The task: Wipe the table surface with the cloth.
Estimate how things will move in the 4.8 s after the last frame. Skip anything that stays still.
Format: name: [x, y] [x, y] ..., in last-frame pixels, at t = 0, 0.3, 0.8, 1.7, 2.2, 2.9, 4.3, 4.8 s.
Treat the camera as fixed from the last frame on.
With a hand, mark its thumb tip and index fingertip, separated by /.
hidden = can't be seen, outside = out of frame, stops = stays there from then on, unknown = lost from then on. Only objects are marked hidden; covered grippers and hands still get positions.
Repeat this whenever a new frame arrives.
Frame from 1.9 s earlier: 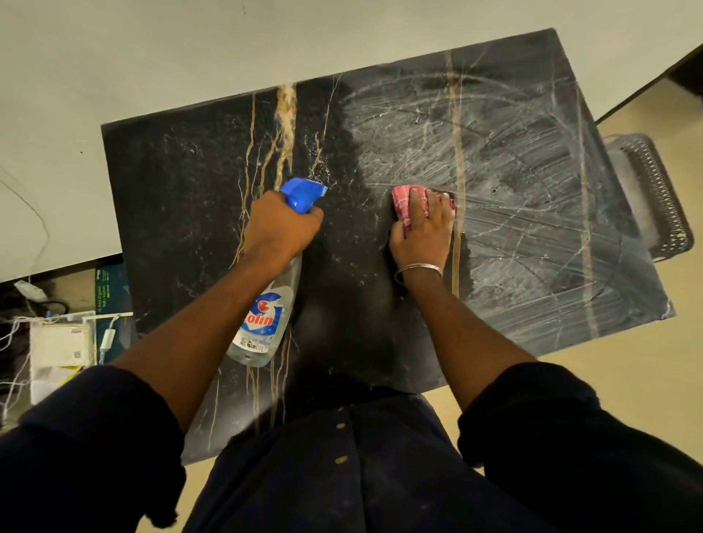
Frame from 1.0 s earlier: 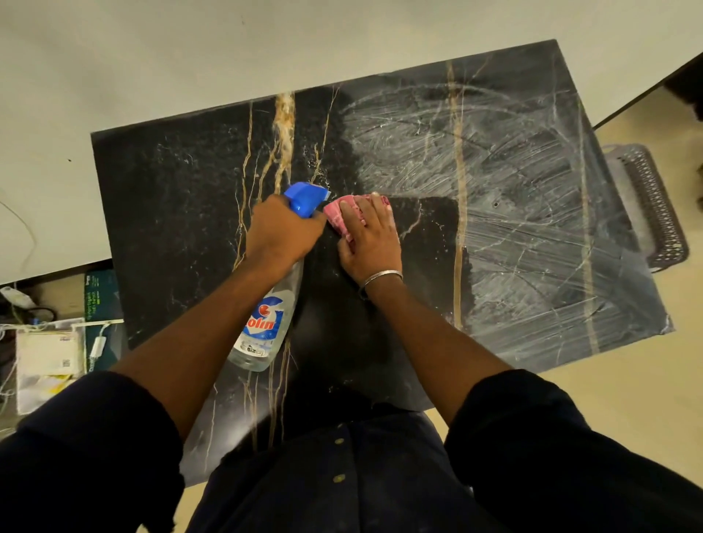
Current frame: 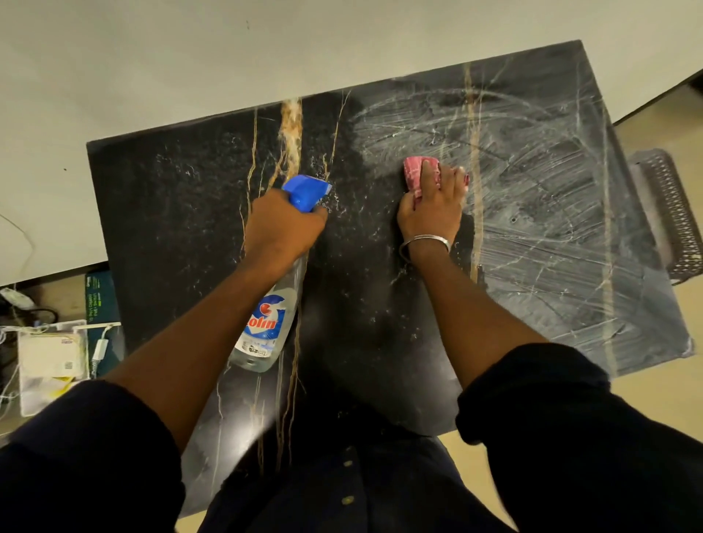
Colin spray bottle with blue trigger: [280, 278] [281, 262] [268, 247] [250, 227] [280, 251] [389, 248] [370, 245] [387, 267]
pink checked cloth: [433, 179] [349, 179] [368, 141] [367, 102] [385, 132] [493, 151] [444, 145] [440, 180]
left hand: [315, 207]/[304, 203] [321, 192]/[307, 189] [304, 175]/[292, 169] [281, 150]/[268, 150] [312, 175]/[299, 166] [443, 166]/[417, 164] [419, 161]/[384, 159] [435, 190]/[403, 178]
right hand: [413, 194]/[431, 165] [331, 204]/[333, 174] [349, 160]/[364, 124] [358, 119]/[359, 87] [377, 154]/[375, 123] [517, 139]/[485, 133] [434, 166]/[427, 137] [427, 203]/[419, 175]

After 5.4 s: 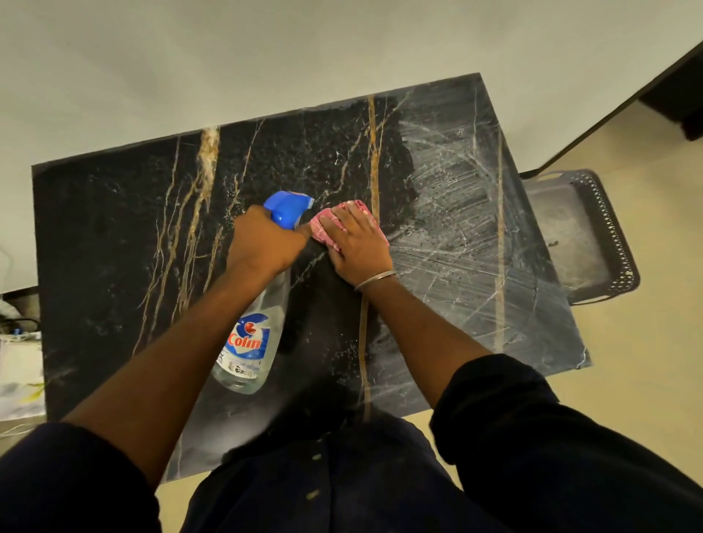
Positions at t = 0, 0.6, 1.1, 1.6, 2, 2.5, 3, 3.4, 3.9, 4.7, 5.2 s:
Colin spray bottle with blue trigger: [264, 292] [271, 310] [271, 333] [263, 349] [259, 374] [253, 402] [251, 422] [255, 430] [267, 439] [311, 396] [338, 380]
pink checked cloth: [347, 225] [356, 261] [370, 266] [419, 276] [372, 302] [344, 340] [363, 360] [404, 366] [397, 383] [442, 342] [421, 334]
left hand: [310, 222]/[281, 210] [316, 235]/[287, 228] [316, 259]/[294, 255] [310, 275]/[291, 272] [306, 300]/[286, 295] [297, 330]/[282, 322] [298, 350]/[287, 341] [301, 358]/[289, 349] [320, 369]/[308, 364] [363, 329]/[350, 327] [388, 314]/[372, 314]
right hand: [332, 248]/[328, 220] [344, 283]/[336, 252] [351, 283]/[353, 248] [399, 289]/[407, 257] [365, 324]/[362, 290] [329, 365]/[324, 330] [343, 377]/[347, 340] [388, 382]/[394, 347] [389, 407]/[386, 370] [430, 361]/[433, 327] [409, 356]/[403, 321]

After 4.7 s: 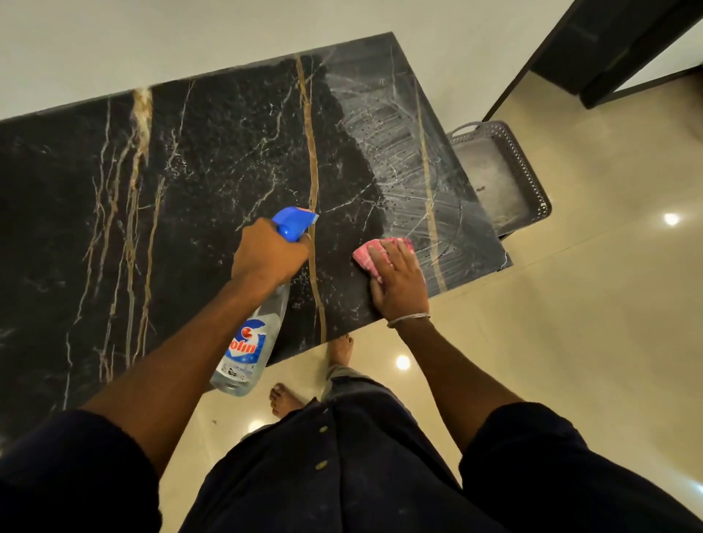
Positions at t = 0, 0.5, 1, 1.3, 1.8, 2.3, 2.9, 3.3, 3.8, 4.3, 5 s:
Colin spray bottle with blue trigger: [263, 302] [287, 286] [286, 281] [279, 270] [268, 257] [260, 238] [251, 215] [245, 204] [249, 187] [248, 163] [248, 140]
pink checked cloth: [383, 258] [365, 254] [349, 248] [390, 220] [355, 221] [334, 194] [338, 170] [385, 138] [351, 126] [315, 127] [326, 94]
left hand: [304, 235]/[293, 237] [326, 223]/[313, 227] [326, 212]/[308, 218] [315, 205]/[303, 207] [304, 194]/[288, 193] [292, 176]/[280, 177] [281, 152]/[270, 155] [274, 144]/[266, 148] [276, 131]/[268, 133] [274, 106]/[265, 108] [275, 83]/[263, 80]
right hand: [375, 277]/[375, 247] [356, 275]/[347, 245] [335, 273]/[326, 242] [380, 240]/[379, 210] [353, 242]/[336, 216] [324, 214]/[316, 188] [321, 184]/[323, 159] [373, 150]/[377, 127] [348, 141]/[343, 118] [305, 147]/[301, 122] [319, 108]/[319, 86]

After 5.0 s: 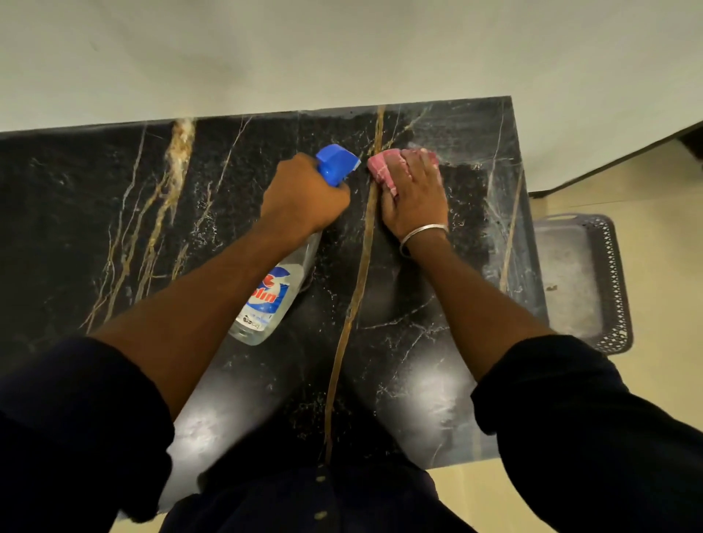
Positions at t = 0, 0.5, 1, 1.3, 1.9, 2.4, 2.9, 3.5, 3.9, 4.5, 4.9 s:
Colin spray bottle with blue trigger: [291, 248] [292, 227] [303, 213] [317, 220] [325, 246] [324, 277] [340, 298] [352, 324] [351, 345] [350, 389] [363, 429]
pink checked cloth: [403, 173] [378, 152] [455, 123] [455, 122] [446, 162] [429, 205] [456, 220] [472, 254] [470, 277] [483, 343] [430, 402]
left hand: [343, 182]/[328, 174] [342, 159]/[330, 150] [353, 150]/[341, 140] [370, 157]/[359, 150] [380, 180]/[369, 175] [383, 207]/[373, 201] [401, 232]/[385, 225] [416, 256]/[402, 247] [419, 277]/[406, 270] [420, 329]/[404, 324] [435, 375]/[416, 367]
right hand: [390, 190]/[398, 157] [352, 168]/[360, 135] [430, 130]/[451, 101] [448, 140]/[449, 110] [436, 185]/[438, 153] [412, 226]/[412, 194] [435, 229]/[446, 196] [448, 262]/[465, 229] [453, 296]/[460, 262] [464, 361]/[469, 326] [408, 422]/[410, 382]

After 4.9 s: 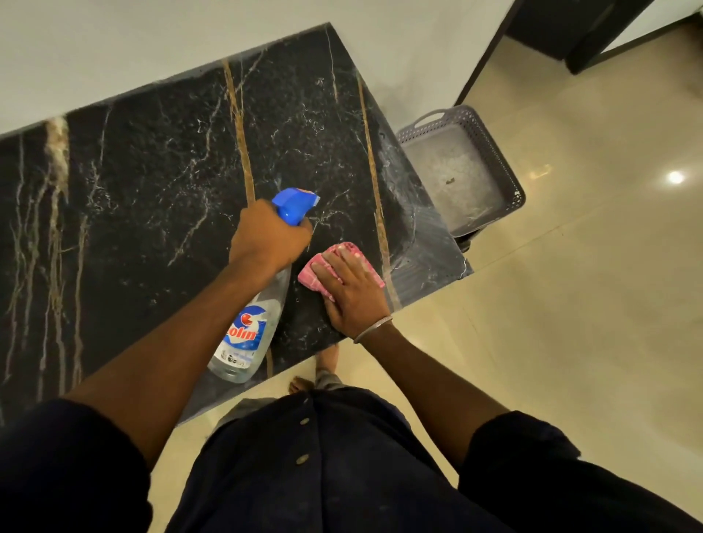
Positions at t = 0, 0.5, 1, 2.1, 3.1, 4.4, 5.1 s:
Colin spray bottle with blue trigger: [264, 287] [266, 320] [295, 294] [287, 215] [349, 257] [330, 228] [302, 198]
pink checked cloth: [339, 271] [379, 279] [440, 251] [375, 123] [449, 199] [429, 236] [373, 135]
left hand: [304, 219]/[291, 222] [306, 254]/[296, 253] [335, 230]/[324, 230] [311, 148]/[302, 153] [400, 198]/[378, 201] [371, 157]/[353, 160] [335, 124]/[305, 126]
right hand: [326, 294]/[318, 262] [366, 297]/[363, 267] [423, 262]/[429, 234] [374, 136]/[369, 117] [454, 186]/[442, 173] [421, 261]/[412, 233] [368, 154]/[361, 131]

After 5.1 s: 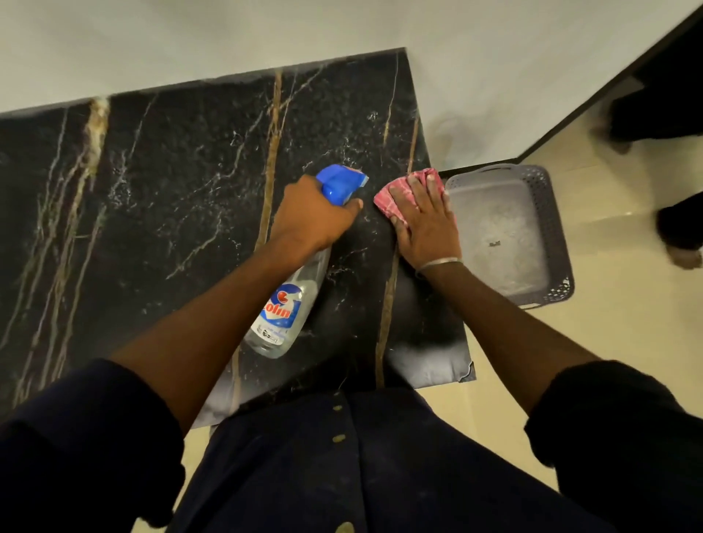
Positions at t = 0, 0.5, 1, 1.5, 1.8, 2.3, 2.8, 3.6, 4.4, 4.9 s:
Colin spray bottle with blue trigger: [302, 265] [310, 240] [303, 201] [269, 247] [292, 285] [288, 313] [250, 220] [177, 175] [125, 173] [8, 202]
pink checked cloth: [411, 197] [420, 247] [388, 95] [392, 111] [416, 226] [436, 337] [397, 126] [269, 91] [355, 81] [157, 108]
left hand: [359, 197]/[330, 184] [356, 174]/[338, 175] [347, 129]/[328, 128] [315, 167]/[298, 170] [346, 205]/[323, 207] [339, 237]/[320, 237] [293, 150]/[284, 147] [206, 99]/[195, 91] [157, 101]/[145, 100] [34, 127]/[26, 120]
right hand: [398, 217]/[399, 187] [410, 270]/[407, 239] [380, 118]/[381, 90] [383, 131]/[384, 102] [406, 250]/[404, 220] [423, 365]/[422, 331] [383, 144]/[391, 117] [241, 105]/[248, 72] [329, 81]/[348, 56] [128, 120]/[135, 90]

